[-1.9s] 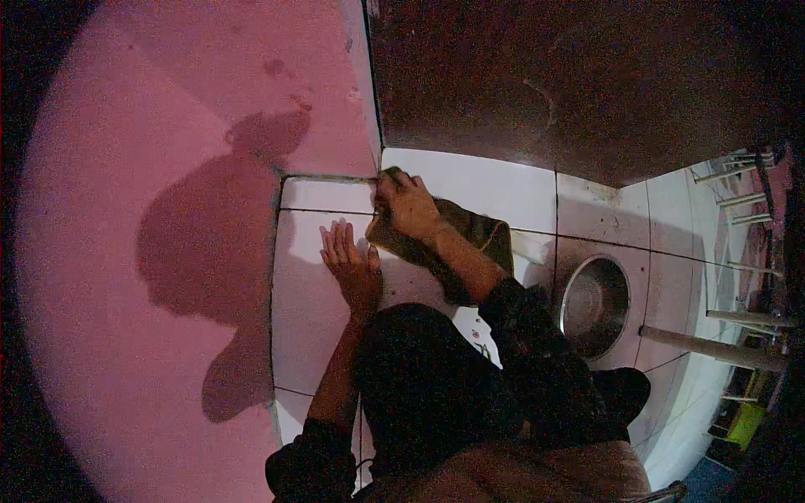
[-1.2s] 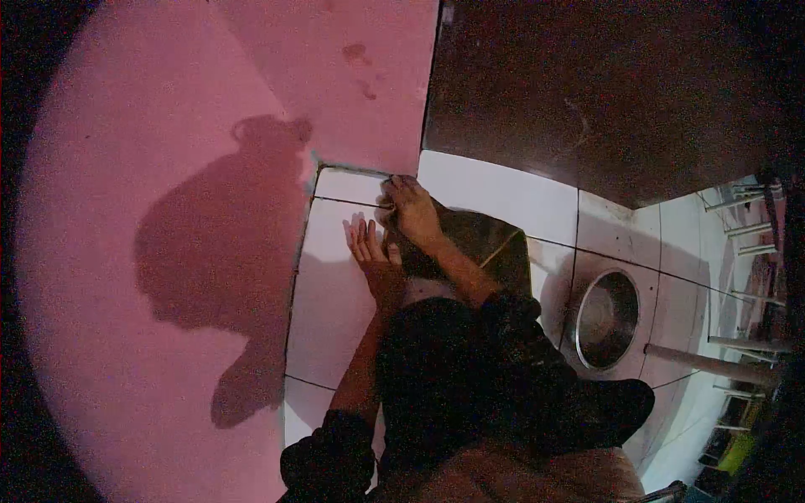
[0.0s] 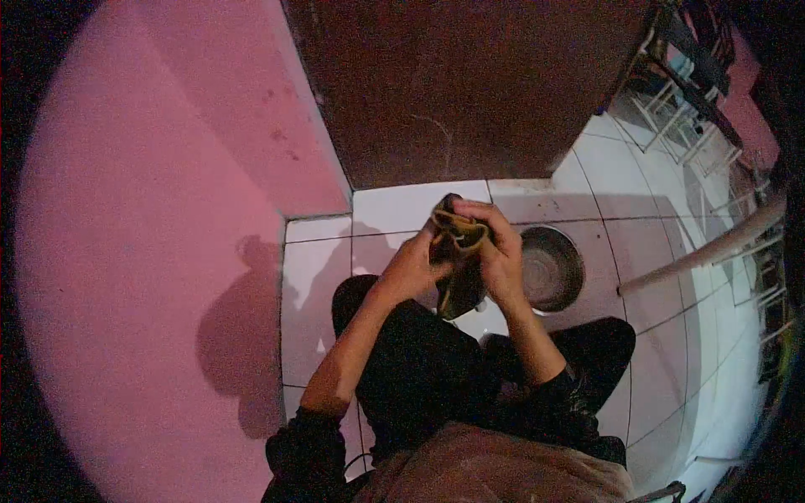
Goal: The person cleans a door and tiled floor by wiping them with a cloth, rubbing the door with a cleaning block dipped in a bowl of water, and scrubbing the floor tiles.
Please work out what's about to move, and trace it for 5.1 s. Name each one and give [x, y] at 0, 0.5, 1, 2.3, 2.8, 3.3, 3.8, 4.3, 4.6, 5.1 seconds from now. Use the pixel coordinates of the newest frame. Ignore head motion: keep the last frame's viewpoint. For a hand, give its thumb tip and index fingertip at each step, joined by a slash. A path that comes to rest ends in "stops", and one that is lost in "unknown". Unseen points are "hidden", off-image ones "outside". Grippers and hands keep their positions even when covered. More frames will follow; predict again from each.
olive-green cloth with yellow trim: [458, 249] [436, 233] [444, 268] [462, 292] [462, 293] [463, 293] [462, 293] [463, 292] [460, 292] [438, 279]
small white cleaning block: hidden [482, 303] [489, 289] [544, 266] [543, 259] [545, 268] [545, 269] [544, 266] stops
left hand: [447, 257]/[447, 221] [419, 204]/[434, 203] [442, 230]/[450, 229] [485, 280]/[480, 274] [486, 280]/[480, 273] [485, 281]/[481, 274] [486, 280]/[482, 271] [486, 280]/[482, 271] [485, 280]/[481, 274] [489, 282]/[486, 276]
right hand: [470, 230]/[461, 210] [522, 278]/[521, 272] [492, 299]/[490, 290] [541, 269]/[541, 265] [537, 267]/[537, 256] [544, 269]/[545, 268] [546, 264]/[543, 260] [541, 265]/[544, 259] [542, 272]/[546, 262] [544, 264]/[547, 257]

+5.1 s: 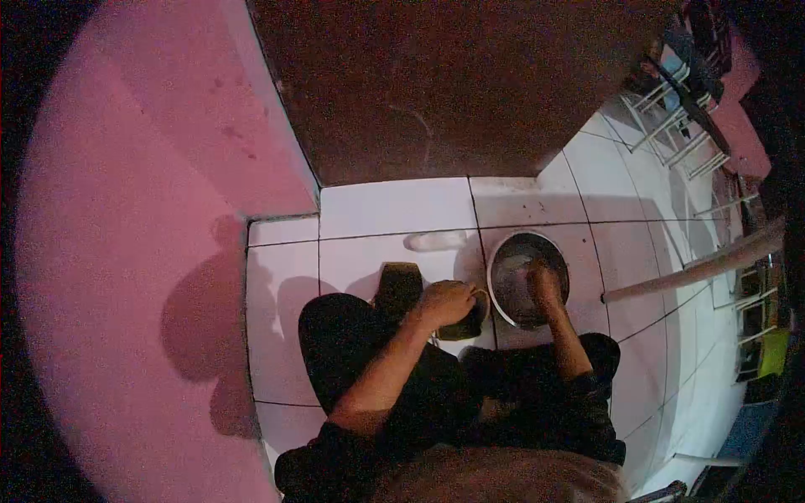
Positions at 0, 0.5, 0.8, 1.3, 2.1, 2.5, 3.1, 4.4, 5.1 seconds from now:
olive-green cloth with yellow trim: [415, 296] [406, 295] [401, 290] [401, 286] [403, 287] [405, 288] stops
small white cleaning block: [528, 268] [507, 224] [425, 100] [395, 67] [396, 90] [388, 94] [400, 135] [441, 121] [378, 101]
left hand: [472, 300]/[468, 292] [479, 295]/[475, 289] [477, 299]/[472, 295] [486, 296]/[477, 297] [488, 302]/[484, 292] [485, 304]/[479, 296] [482, 308]/[476, 298] [484, 315]/[477, 298] [480, 318]/[474, 306]
right hand: [528, 273]/[531, 265] [510, 234]/[510, 226] [432, 106]/[435, 91] [404, 79]/[404, 75] [406, 109]/[400, 100] [402, 111]/[391, 101] [406, 136]/[401, 128] [444, 128]/[437, 117] [397, 113]/[392, 103]

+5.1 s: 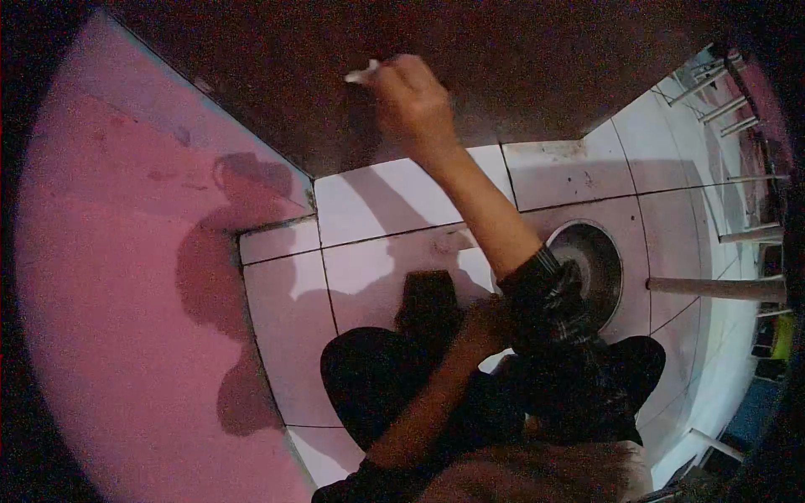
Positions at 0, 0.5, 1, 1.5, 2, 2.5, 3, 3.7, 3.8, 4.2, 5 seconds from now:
small white cleaning block: [362, 74] [449, 81] [444, 123] [446, 118] [453, 86] [443, 140] [441, 140] [442, 138] [442, 141] [468, 145] [480, 143]
left hand: [520, 336]/[512, 319] [522, 338]/[511, 320] [526, 332]/[513, 326] [514, 335]/[507, 329] [515, 332]/[509, 321] [513, 334]/[506, 328] [499, 345]/[496, 335] [499, 339]/[499, 330] [493, 343]/[496, 329] [496, 339]/[497, 330] [489, 340]/[489, 334]
right hand: [396, 88]/[386, 75] [456, 88]/[460, 86] [457, 126]/[455, 123] [455, 128]/[454, 123] [455, 97]/[465, 99] [444, 143]/[454, 142] [445, 142]/[451, 143] [446, 139]/[449, 143] [445, 137]/[452, 141] [468, 140]/[472, 147] [478, 140]/[482, 144]

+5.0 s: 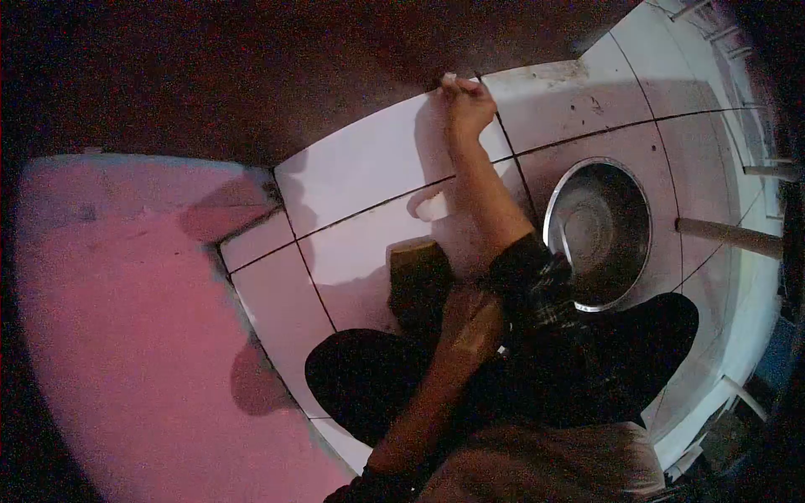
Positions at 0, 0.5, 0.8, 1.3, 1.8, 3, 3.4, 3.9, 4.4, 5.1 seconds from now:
olive-green cloth with yellow trim: [421, 285] [423, 287] [423, 286] [423, 286] [427, 287] [427, 287] [445, 296] stops
small white cleaning block: [449, 80] [435, 85] [400, 97] [409, 97] [404, 92] [401, 80] [394, 73] [403, 94] [362, 103] [359, 104]
left hand: [495, 318]/[495, 311] [499, 317]/[497, 305] [504, 322]/[502, 307] [498, 323]/[498, 311] [505, 331]/[497, 328] [504, 330]/[502, 320] [364, 305]/[367, 281] [388, 290]/[383, 257] stops
right hand: [446, 77]/[452, 80] [435, 90]/[439, 85] [405, 103]/[395, 102] [417, 94]/[412, 95] [404, 100]/[409, 98] [464, 41]/[406, 53] [458, 34]/[399, 46] [447, 52]/[400, 66] [414, 61]/[362, 84] [420, 66]/[361, 83]

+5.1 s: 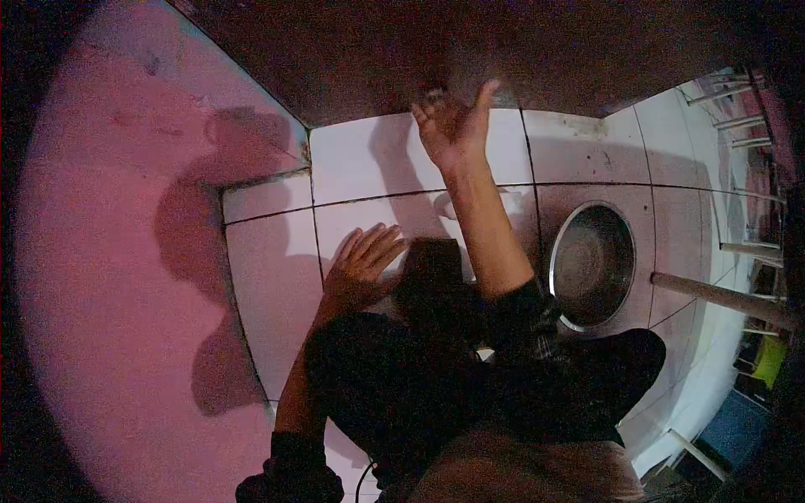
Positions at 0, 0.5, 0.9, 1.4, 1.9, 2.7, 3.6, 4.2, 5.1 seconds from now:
small white cleaning block: [435, 96] [453, 56] [448, 31] [457, 39] [460, 84] [430, 91] [403, 82] [382, 98] [359, 110]
right hand: [503, 84]/[439, 79] [546, 71]/[468, 56] [558, 49]/[457, 31] [550, 53]/[463, 41] [529, 74]/[469, 72] [486, 72]/[431, 78] [481, 77]/[409, 76] [452, 83]/[390, 84] [424, 88]/[362, 96]

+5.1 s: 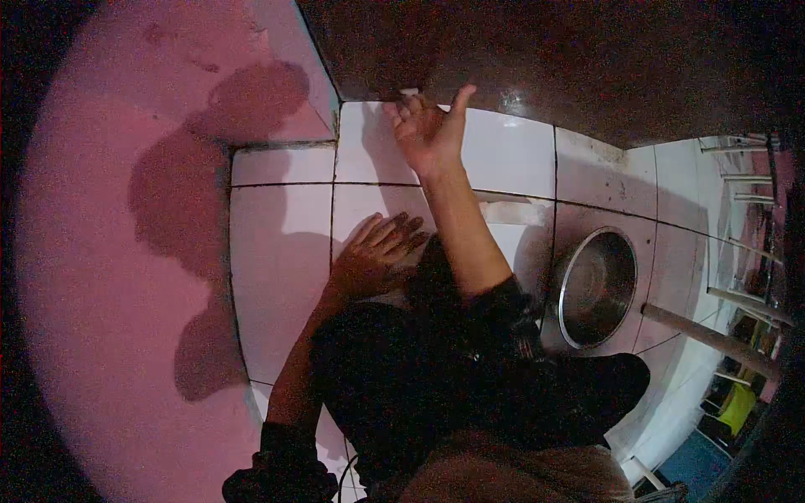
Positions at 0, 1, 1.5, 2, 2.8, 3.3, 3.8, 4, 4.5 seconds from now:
small white cleaning block: [410, 92] [412, 97] [448, 65] [465, 61] outside outside outside [335, 40] [343, 95]
right hand: [484, 86]/[414, 79] [486, 93]/[421, 86] [531, 94]/[461, 68] [479, 63]/[463, 54] [366, 52]/outside [332, 19]/outside [352, 44]/outside [371, 89]/[336, 54] [365, 129]/[345, 101]

